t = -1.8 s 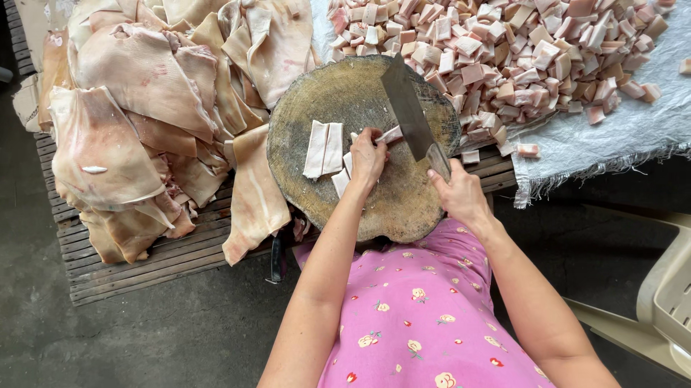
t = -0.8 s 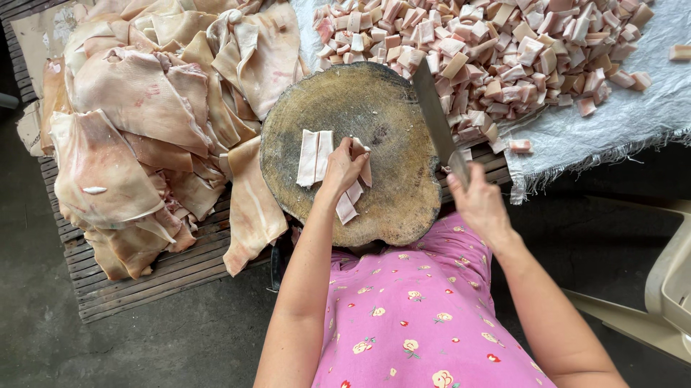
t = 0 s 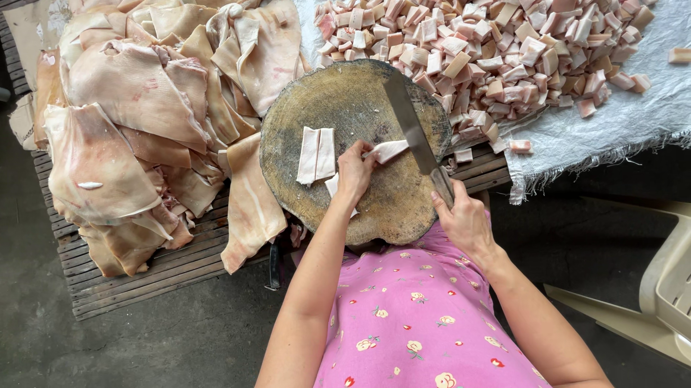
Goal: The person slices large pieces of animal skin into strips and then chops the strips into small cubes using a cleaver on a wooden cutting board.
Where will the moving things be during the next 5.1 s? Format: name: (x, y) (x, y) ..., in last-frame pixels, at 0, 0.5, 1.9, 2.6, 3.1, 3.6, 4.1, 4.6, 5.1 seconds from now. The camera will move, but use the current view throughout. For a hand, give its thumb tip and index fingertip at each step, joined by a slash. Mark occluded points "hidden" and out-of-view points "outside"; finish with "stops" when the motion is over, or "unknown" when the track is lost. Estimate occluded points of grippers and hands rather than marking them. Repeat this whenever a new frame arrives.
cleaver: (416, 138) (391, 156) (431, 135) (403, 94) (405, 92) (396, 123) (397, 169) (412, 135) (411, 133)
pale skin strip: hidden hidden (364, 183) (384, 141) (379, 145) (374, 149) hidden hidden hidden
pale skin strip: (336, 190) (336, 190) (336, 190) (336, 190) (336, 190) (336, 190) (339, 215) (362, 223) (367, 145)
left hand: (377, 152)/(372, 149) (370, 153)/(365, 148) (362, 173)/(357, 168) (370, 149)/(367, 146) (367, 148)/(368, 144) (368, 148)/(366, 145) (347, 195)/(331, 181) (366, 221)/(356, 191) (361, 142)/(359, 132)
right hand: (433, 192)/(445, 183) (408, 198)/(424, 187) (440, 192)/(455, 185) (418, 178)/(432, 170) (426, 171)/(438, 163) (418, 178)/(427, 178) (431, 213)/(444, 206) (431, 190)/(448, 181) (428, 192)/(444, 184)

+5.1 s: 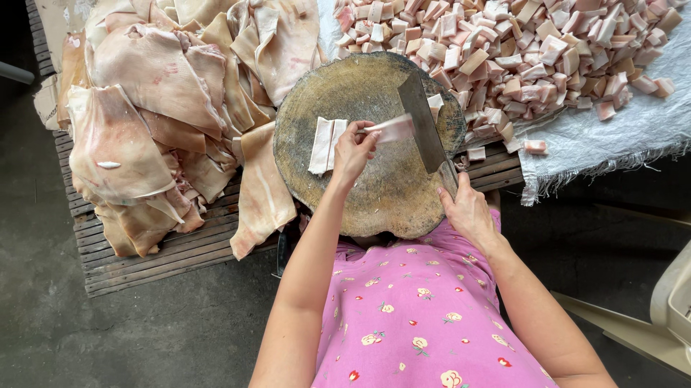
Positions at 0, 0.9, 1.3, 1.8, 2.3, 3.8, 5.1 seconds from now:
cleaver: (425, 129) (410, 95) (395, 118) (395, 158) (422, 140) (383, 132) (410, 132)
white skin strip: (338, 137) (338, 137) (338, 137) (342, 146) (358, 151) (377, 145) hidden
white skin strip: (321, 145) (321, 145) (321, 145) (321, 145) (321, 145) (321, 145) (370, 143)
left hand: (374, 136)/(373, 127) (375, 130)/(373, 124) (377, 129)/(373, 127) (342, 134)/(346, 106) (354, 142)/(356, 140) (368, 148)/(365, 145) (355, 148)/(352, 147)
right hand: (439, 188)/(456, 182) (432, 162)/(444, 157) (413, 176)/(427, 173) (426, 206)/(437, 198) (445, 195)/(461, 191) (409, 182)/(424, 178) (432, 187)/(444, 177)

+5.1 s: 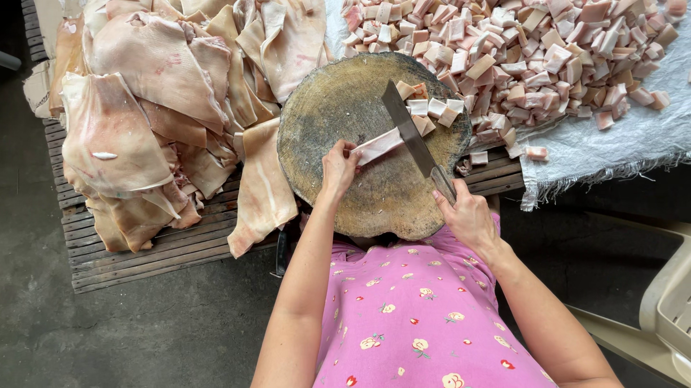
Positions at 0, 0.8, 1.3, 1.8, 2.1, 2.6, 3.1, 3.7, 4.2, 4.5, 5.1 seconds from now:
cleaver: (415, 138) (406, 91) (400, 116) (385, 132) (399, 159) (449, 89) (427, 106) (420, 122) (418, 120) (416, 121) (494, 124)
bunch of skin cubes: (429, 108) (429, 108) (429, 108) (429, 108) (429, 108) (439, 59) hidden hidden hidden hidden hidden
long tapered skin sheet: (261, 188) (261, 188) (261, 188) (261, 188) (261, 188) (261, 188) (261, 188) (260, 183) (229, 162) (200, 136) (351, 148)
left hand: (358, 151)/(355, 151) (363, 151)/(360, 147) (365, 149)/(364, 143) (367, 149)/(363, 143) (349, 146)/(347, 132) (332, 156)/(326, 148) (335, 152)/(331, 145) (302, 217)/(272, 190) (203, 173)/(204, 171) (167, 133)/(163, 119) (308, 135)/(292, 128)
right hand: (435, 193)/(446, 184) (428, 179)/(440, 171) (424, 181)/(434, 175) (410, 188)/(423, 186) (433, 210)/(447, 199) (492, 125)/(505, 121) (456, 170)/(467, 167) (433, 179)/(452, 169) (432, 178)/(451, 169) (433, 180)/(450, 170) (489, 185)/(496, 192)

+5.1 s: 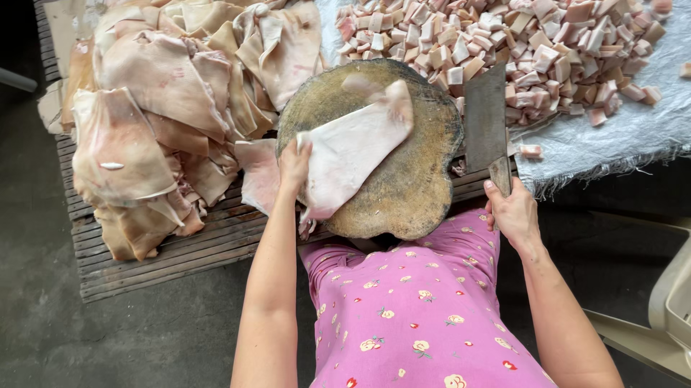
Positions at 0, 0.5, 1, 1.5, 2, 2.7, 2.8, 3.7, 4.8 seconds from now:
cleaver: (488, 124) (396, 150) (497, 122) (466, 124) (415, 126) (413, 116) (419, 125) (477, 132) (455, 119)
long tapered skin sheet: (352, 151) (354, 156) (350, 153) (345, 155) (337, 159) (334, 160) (336, 157) (353, 147) (353, 147)
left hand: (311, 139)/(295, 133) (316, 152)/(304, 149) (300, 161)/(287, 154) (438, 136)/(438, 118) (387, 136)/(380, 113) (391, 135)/(382, 112) (391, 135)/(382, 111) (423, 137)/(420, 125) (423, 141)/(419, 136)
right hand: (485, 183)/(493, 190) (417, 185)/(434, 178) (498, 183)/(507, 189) (471, 185)/(480, 186) (431, 175)/(445, 171) (433, 169)/(449, 166) (438, 179)/(454, 176) (481, 195)/(490, 192) (462, 185)/(473, 180)

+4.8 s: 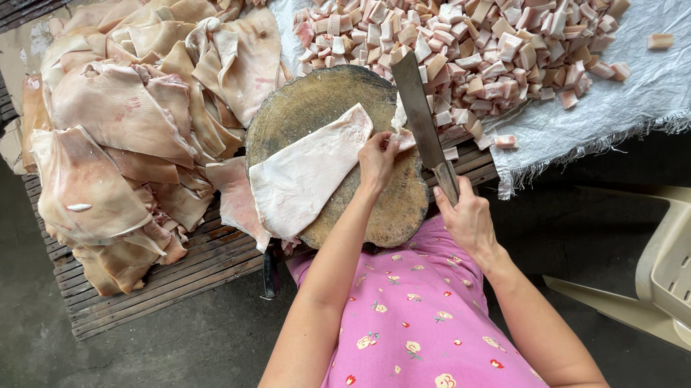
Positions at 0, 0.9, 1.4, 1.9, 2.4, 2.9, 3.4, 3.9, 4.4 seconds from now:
cleaver: (422, 121) (408, 128) (420, 84) (471, 120) (428, 133) (366, 115) (360, 121) (371, 125) (348, 133)
long tapered skin sheet: (308, 175) (308, 175) (308, 175) (308, 175) (308, 175) (300, 171) stops
ragged skin offcut: (401, 127) (401, 137) (406, 119) (412, 96) hidden hidden hidden hidden hidden
left hand: (395, 141)/(391, 136) (397, 147)/(393, 140) (388, 141)/(387, 137) (411, 113)/(405, 100) (368, 79)/(363, 62) (329, 142)/(323, 124) (326, 143)/(328, 120) (333, 140)/(322, 124) (333, 137)/(324, 121)
right hand: (437, 190)/(448, 181) (429, 185)/(445, 178) (430, 153)/(440, 149) (459, 189)/(464, 193) (440, 199)/(450, 192) (395, 174)/(406, 164) (384, 173)/(400, 166) (395, 180)/(409, 173) (372, 184)/(389, 171)

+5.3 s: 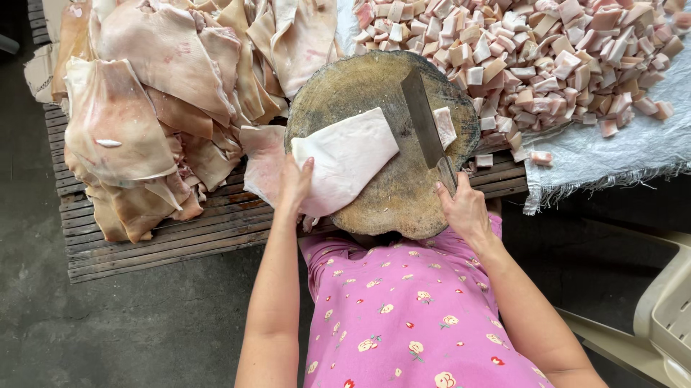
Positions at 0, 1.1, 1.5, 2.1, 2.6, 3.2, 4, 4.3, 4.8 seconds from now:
cleaver: (425, 125) (393, 87) (416, 117) (387, 126) (398, 128) (380, 143) (398, 138) (395, 143) (388, 123)
long tapered skin sheet: (343, 160) (360, 168) (361, 154) (360, 156) (352, 159) (359, 166) (351, 156) (353, 154) (329, 155)
left hand: (311, 159)/(300, 155) (326, 161)/(324, 157) (331, 144)/(328, 142) (334, 143)/(337, 145) (329, 144)/(326, 144) (340, 141)/(336, 140) (335, 142)/(323, 131) (360, 187)/(333, 156) (289, 143)/(282, 135)
right hand: (439, 184)/(451, 179) (406, 140)/(421, 137) (434, 180)/(448, 173) (408, 174)/(421, 172) (419, 183)/(434, 178) (401, 183)/(418, 177) (428, 193)/(443, 185) (421, 195)/(435, 186) (415, 186)/(427, 174)

